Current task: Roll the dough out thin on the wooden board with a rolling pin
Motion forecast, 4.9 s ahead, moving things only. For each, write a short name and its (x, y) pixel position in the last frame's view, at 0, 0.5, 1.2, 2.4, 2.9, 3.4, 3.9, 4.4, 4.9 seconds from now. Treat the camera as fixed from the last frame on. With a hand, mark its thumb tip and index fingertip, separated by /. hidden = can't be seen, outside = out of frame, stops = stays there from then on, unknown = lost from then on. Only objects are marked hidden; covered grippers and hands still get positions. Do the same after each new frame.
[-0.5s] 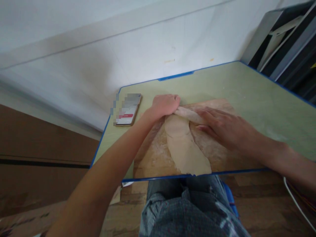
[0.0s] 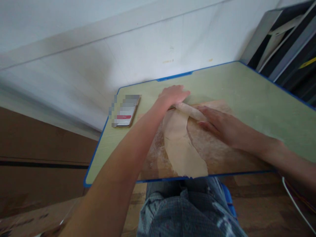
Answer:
wooden rolling pin: (194, 113) (186, 113) hidden (227, 75) (217, 80) (215, 93) (233, 92) (212, 86) (206, 75)
flat sheet of dough: (181, 145) (181, 145) (190, 130) (165, 109) (178, 122) (180, 122) (183, 127) stops
wooden cutting board: (192, 140) (192, 139) (202, 129) (177, 126) (178, 126) (177, 124) (178, 128) stops
left hand: (189, 91)/(183, 94) (169, 156)/(167, 128) (172, 160)/(169, 130) (158, 101)/(160, 102) (167, 121)/(163, 116) (152, 135)/(149, 123) (175, 136)/(163, 114) (189, 138)/(174, 115) (187, 136)/(175, 110)

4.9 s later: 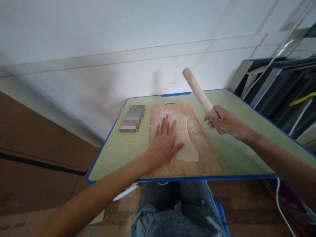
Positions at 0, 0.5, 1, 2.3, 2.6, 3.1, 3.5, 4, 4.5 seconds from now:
wooden rolling pin: (200, 97) (181, 131) (179, 122) (178, 116) (178, 113) (178, 111) (178, 109) (180, 113) (179, 117)
left hand: (185, 143)/(176, 121) (175, 122)/(171, 118) (176, 111)/(170, 115) (170, 102)/(167, 108) (170, 98)/(166, 104) (171, 96)/(167, 101) (172, 97)/(168, 102) (175, 102)/(170, 106) (173, 110)/(169, 115)
right hand: (204, 116)/(208, 117) (189, 137)/(197, 132) (187, 123)/(183, 118) (186, 113)/(189, 112) (185, 107)/(185, 109) (185, 101)/(187, 106) (182, 99)/(182, 104) (185, 103)/(184, 105) (188, 111)/(188, 110)

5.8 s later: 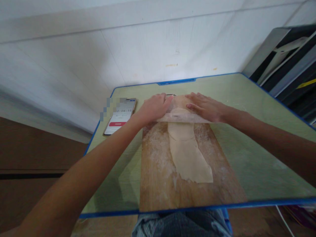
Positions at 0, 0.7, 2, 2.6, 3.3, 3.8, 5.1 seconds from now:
wooden rolling pin: (181, 118) (181, 126) (182, 113) (181, 124) (181, 113) (181, 111) (180, 105)
left hand: (171, 96)/(167, 103) (172, 117)/(165, 116) (171, 95)/(163, 102) (172, 118)/(166, 115) (172, 99)/(165, 104) (171, 94)/(164, 101) (165, 91)/(162, 95)
right hand: (185, 105)/(181, 98) (194, 125)/(191, 114) (191, 98)/(191, 101) (195, 126)/(193, 118) (191, 103)/(188, 103) (187, 100)/(183, 101) (183, 88)/(185, 96)

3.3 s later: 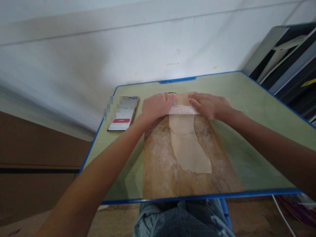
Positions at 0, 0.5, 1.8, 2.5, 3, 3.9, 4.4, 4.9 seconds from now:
wooden rolling pin: (182, 110) (182, 109) (181, 103) (181, 100) (181, 105) (180, 109) (180, 102) (180, 99)
left hand: (173, 96)/(166, 102) (172, 92)/(165, 98) (166, 89)/(164, 93) (165, 87)/(163, 88) (167, 94)/(164, 96) (172, 102)/(165, 99) (173, 88)/(164, 95) unknown
right hand: (191, 100)/(189, 101) (188, 98)/(184, 99) (184, 86)/(186, 94) (183, 81)/(188, 90) unknown

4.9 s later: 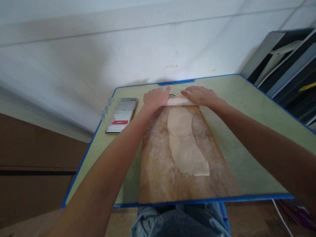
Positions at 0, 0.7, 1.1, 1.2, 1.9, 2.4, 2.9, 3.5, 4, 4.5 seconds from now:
wooden rolling pin: (179, 101) (182, 119) (178, 113) (177, 114) (174, 108) (174, 106) (174, 103) (173, 101) (178, 110) (180, 113)
right hand: (182, 91)/(184, 94) (192, 117)/(187, 112) (185, 106)/(184, 108) (185, 106)/(184, 108) (179, 97)/(177, 100) (175, 93)/(179, 96) (174, 89)/(179, 94) (173, 87)/(179, 92) (185, 104)/(187, 107) (188, 115)/(191, 115)

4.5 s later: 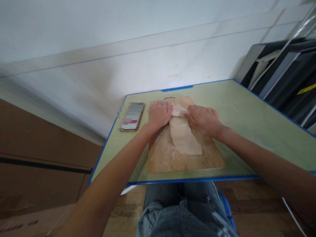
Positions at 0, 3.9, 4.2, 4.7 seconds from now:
left hand: (172, 105)/(167, 106) (173, 96)/(168, 99) (174, 98)/(168, 102) (175, 113)/(169, 112)
right hand: (186, 114)/(189, 114) (183, 97)/(185, 100) (184, 101)/(186, 105) (187, 118)/(186, 111)

